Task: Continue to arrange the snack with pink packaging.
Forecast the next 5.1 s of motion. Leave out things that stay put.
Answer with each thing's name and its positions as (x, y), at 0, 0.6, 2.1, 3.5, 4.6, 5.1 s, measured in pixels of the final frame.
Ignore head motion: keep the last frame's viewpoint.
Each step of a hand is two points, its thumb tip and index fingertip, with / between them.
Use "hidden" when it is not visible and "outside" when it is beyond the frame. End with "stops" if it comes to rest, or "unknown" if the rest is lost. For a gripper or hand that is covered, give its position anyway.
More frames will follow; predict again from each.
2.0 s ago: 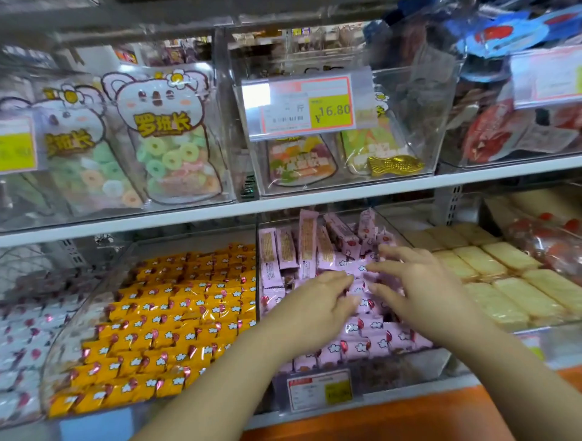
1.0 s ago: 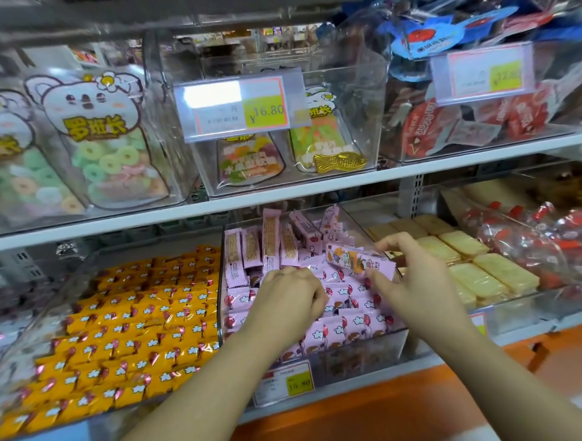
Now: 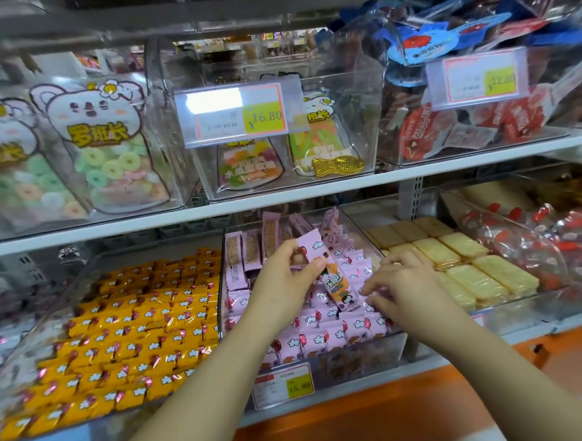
pink wrapped snack bar: (327, 270) (331, 290) hidden hidden hidden hidden
pink wrapped snack bar: (235, 260) (235, 260) (235, 260) hidden (266, 241) (261, 245)
pink wrapped snack bar: (270, 236) (270, 236) (270, 236) (267, 254) (332, 277) hidden
pink wrapped snack bar: (286, 234) (286, 234) (286, 234) (350, 242) (355, 249) (355, 249)
left hand: (324, 253)/(320, 252) (360, 302)/(331, 297) (312, 295)/(322, 281) (238, 263)/(257, 235) (277, 264)/(283, 247) (255, 254)/(250, 251)
right hand: (362, 295)/(356, 290) (367, 286)/(354, 282) (340, 294)/(330, 292) (361, 271)/(358, 266) (347, 263)/(327, 252) (309, 266)/(300, 235)

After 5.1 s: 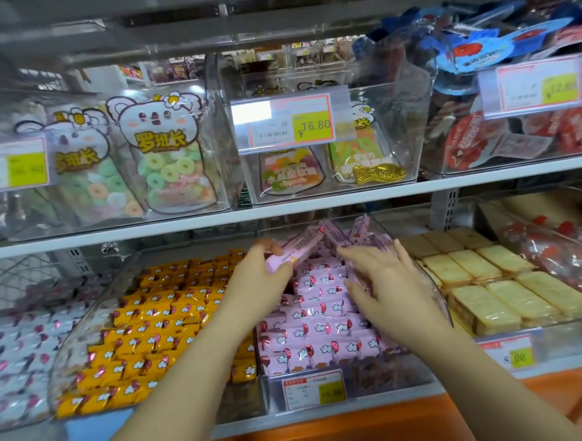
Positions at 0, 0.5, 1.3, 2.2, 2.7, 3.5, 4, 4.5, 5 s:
pink wrapped snack bar: (296, 249) (286, 264) (284, 258) (281, 277) hidden hidden hidden hidden hidden
pink wrapped snack bar: hidden hidden hidden (359, 272) (366, 298) (352, 289) (320, 273) (277, 241) (292, 239)
left hand: (289, 258)/(284, 254) (272, 272)/(273, 263) (262, 279)/(256, 258) (257, 280)/(259, 265) (281, 270)/(291, 266) (320, 280)/(331, 259) (290, 266)/(291, 248) (274, 243)/(268, 230) (281, 235)/(277, 216)
right hand: (343, 273)/(335, 241) (304, 262)/(308, 233) (293, 247)/(292, 223) (289, 278)/(271, 266) (341, 279)/(332, 271) (340, 309)/(333, 259) (338, 259)/(321, 265) (337, 255)/(320, 244) (335, 255)/(323, 234)

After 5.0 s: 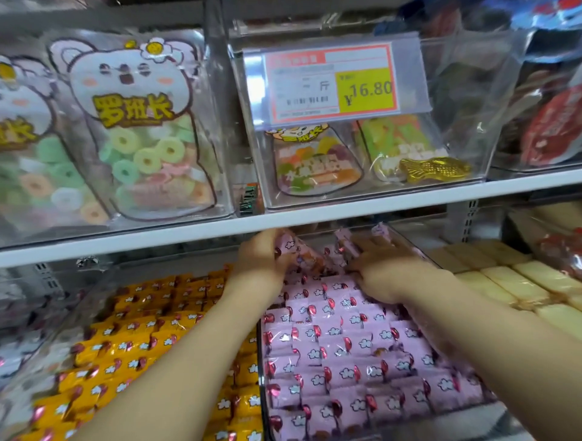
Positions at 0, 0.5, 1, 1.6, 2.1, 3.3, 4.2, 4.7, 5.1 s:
pink wrapped snack bar: (302, 253) (332, 260) hidden hidden hidden hidden hidden hidden hidden
pink wrapped snack bar: (433, 281) (433, 281) (433, 281) (433, 281) (433, 281) (433, 281) (433, 281) (426, 283) (449, 263)
pink wrapped snack bar: hidden hidden hidden hidden hidden (362, 335) (353, 308) (369, 309) (369, 309)
pink wrapped snack bar: (346, 243) (346, 243) (349, 247) (330, 274) (307, 326) hidden (333, 325) stops
pink wrapped snack bar: (381, 233) (381, 233) (381, 233) (381, 233) (381, 233) (384, 246) hidden hidden hidden
left hand: (291, 248)/(285, 225) (312, 264)/(324, 256) (328, 276)/(332, 274) (268, 274)/(277, 254) (321, 321)/(309, 292) (340, 325)/(357, 284) (332, 313)/(350, 288) (352, 319)/(367, 300) (350, 316)/(367, 299)
right hand: (353, 272)/(337, 246) (354, 273)/(337, 248) (358, 263)/(341, 260) (339, 274)/(326, 260) (382, 295)/(379, 277) (377, 283)/(368, 267) (381, 342)/(344, 331) (421, 303)/(431, 261) (464, 260)/(457, 251)

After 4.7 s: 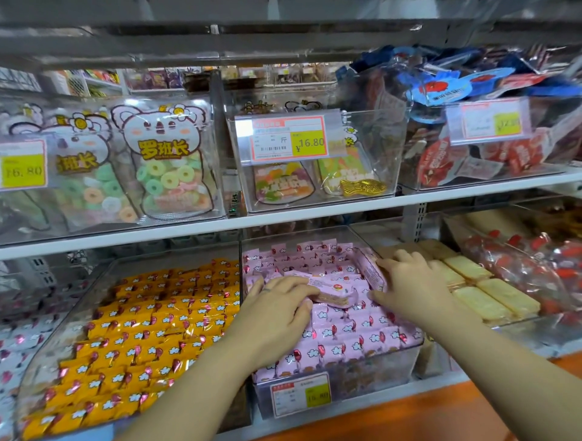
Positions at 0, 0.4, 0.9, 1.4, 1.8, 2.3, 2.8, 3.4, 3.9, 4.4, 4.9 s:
pink wrapped snack bar: (369, 270) (382, 254) (342, 254) (368, 224) (349, 224) (339, 242) (347, 248) hidden hidden hidden hidden
pink wrapped snack bar: (326, 290) (326, 290) (326, 290) (326, 290) (326, 290) (326, 290) (326, 290) (326, 290) (326, 290) (324, 289) (318, 270)
left hand: (310, 293)/(323, 281) (308, 291)/(322, 280) (326, 248)/(311, 229) (318, 244)/(319, 232) (323, 239)/(328, 229) (323, 245)/(326, 249) (335, 247)/(341, 253) (319, 240)/(331, 232) (300, 272)/(306, 267) (295, 272)/(305, 266) (297, 272)/(306, 246)
right hand: (364, 284)/(374, 254) (390, 251)/(388, 245) (370, 250)/(362, 250) (366, 226)/(374, 217) (353, 219)/(352, 207) (350, 233)/(334, 225) (357, 246)/(345, 236) (353, 250)/(347, 241) (365, 282)/(349, 276) (343, 267)/(336, 262) (334, 255)/(334, 269)

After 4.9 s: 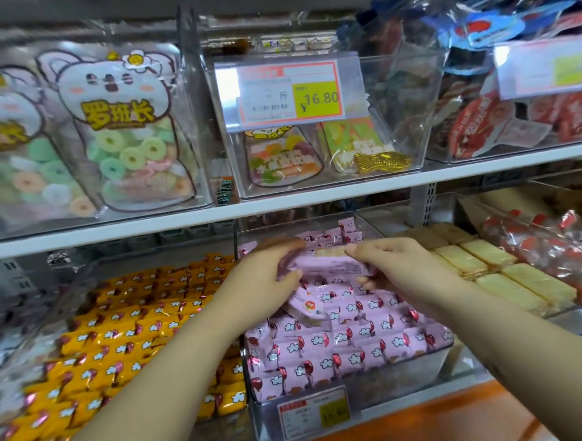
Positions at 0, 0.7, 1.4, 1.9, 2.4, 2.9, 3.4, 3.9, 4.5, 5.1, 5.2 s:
pink wrapped snack bar: (327, 264) (342, 229) (301, 212) (294, 218) (294, 220) (292, 230) hidden hidden hidden hidden hidden
pink wrapped snack bar: (307, 305) (307, 305) (307, 305) (307, 305) (307, 305) (307, 305) (307, 305) (307, 305) (356, 265) (340, 279) (339, 274)
pink wrapped snack bar: (258, 336) (258, 336) (258, 336) (258, 336) (258, 336) (258, 336) (258, 336) (258, 336) (259, 310) (272, 323) (272, 323)
left hand: (302, 267)/(311, 237) (268, 242)/(278, 233) (301, 215)/(300, 205) (293, 207)/(289, 197) (293, 209)/(288, 201) (293, 225)/(293, 216) (298, 242)/(306, 234) (271, 241)/(285, 232) (272, 286)/(268, 261) (304, 298)/(291, 265) (295, 290)/(290, 262)
right hand: (345, 246)/(345, 262) (342, 238)/(344, 237) (306, 209)/(303, 195) (308, 233)/(300, 228) (315, 227)/(315, 238) (324, 226)/(314, 223) (347, 235)/(331, 236) (307, 252)/(306, 251) (349, 268)/(351, 255) (335, 295)/(338, 260) (340, 284)/(340, 259)

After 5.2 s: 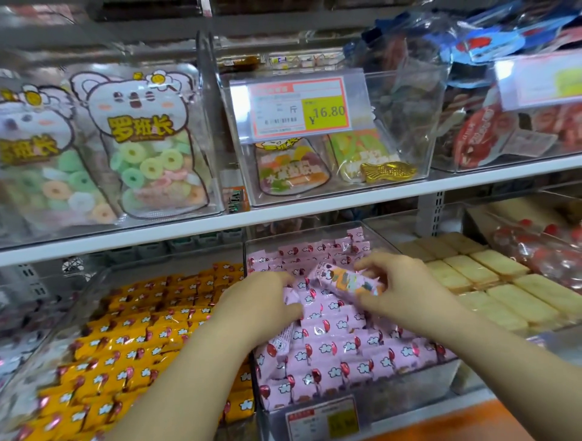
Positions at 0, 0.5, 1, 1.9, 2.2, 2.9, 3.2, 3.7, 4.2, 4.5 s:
pink wrapped snack bar: (346, 283) (373, 238) (367, 222) (348, 230) (344, 244) hidden hidden hidden hidden hidden
pink wrapped snack bar: (279, 332) (278, 331) (278, 331) (278, 331) (278, 331) (278, 331) (278, 331) (278, 331) (283, 290) (278, 303)
left hand: (303, 299)/(297, 271) (320, 273)/(315, 264) (330, 238)/(335, 242) (321, 247)/(325, 255) (321, 247)/(327, 253) (337, 254)/(350, 248) (362, 255)/(362, 258) (368, 258)/(370, 253) (403, 352)/(389, 316) (389, 336)/(382, 310)
right hand: (348, 293)/(348, 268) (384, 240)/(375, 224) (370, 215)/(378, 196) (350, 222)/(343, 201) (347, 246)/(338, 228) (364, 236)/(363, 225) (372, 252)/(368, 255) (381, 251)/(369, 247) (433, 340)/(418, 319) (421, 325)/(420, 319)

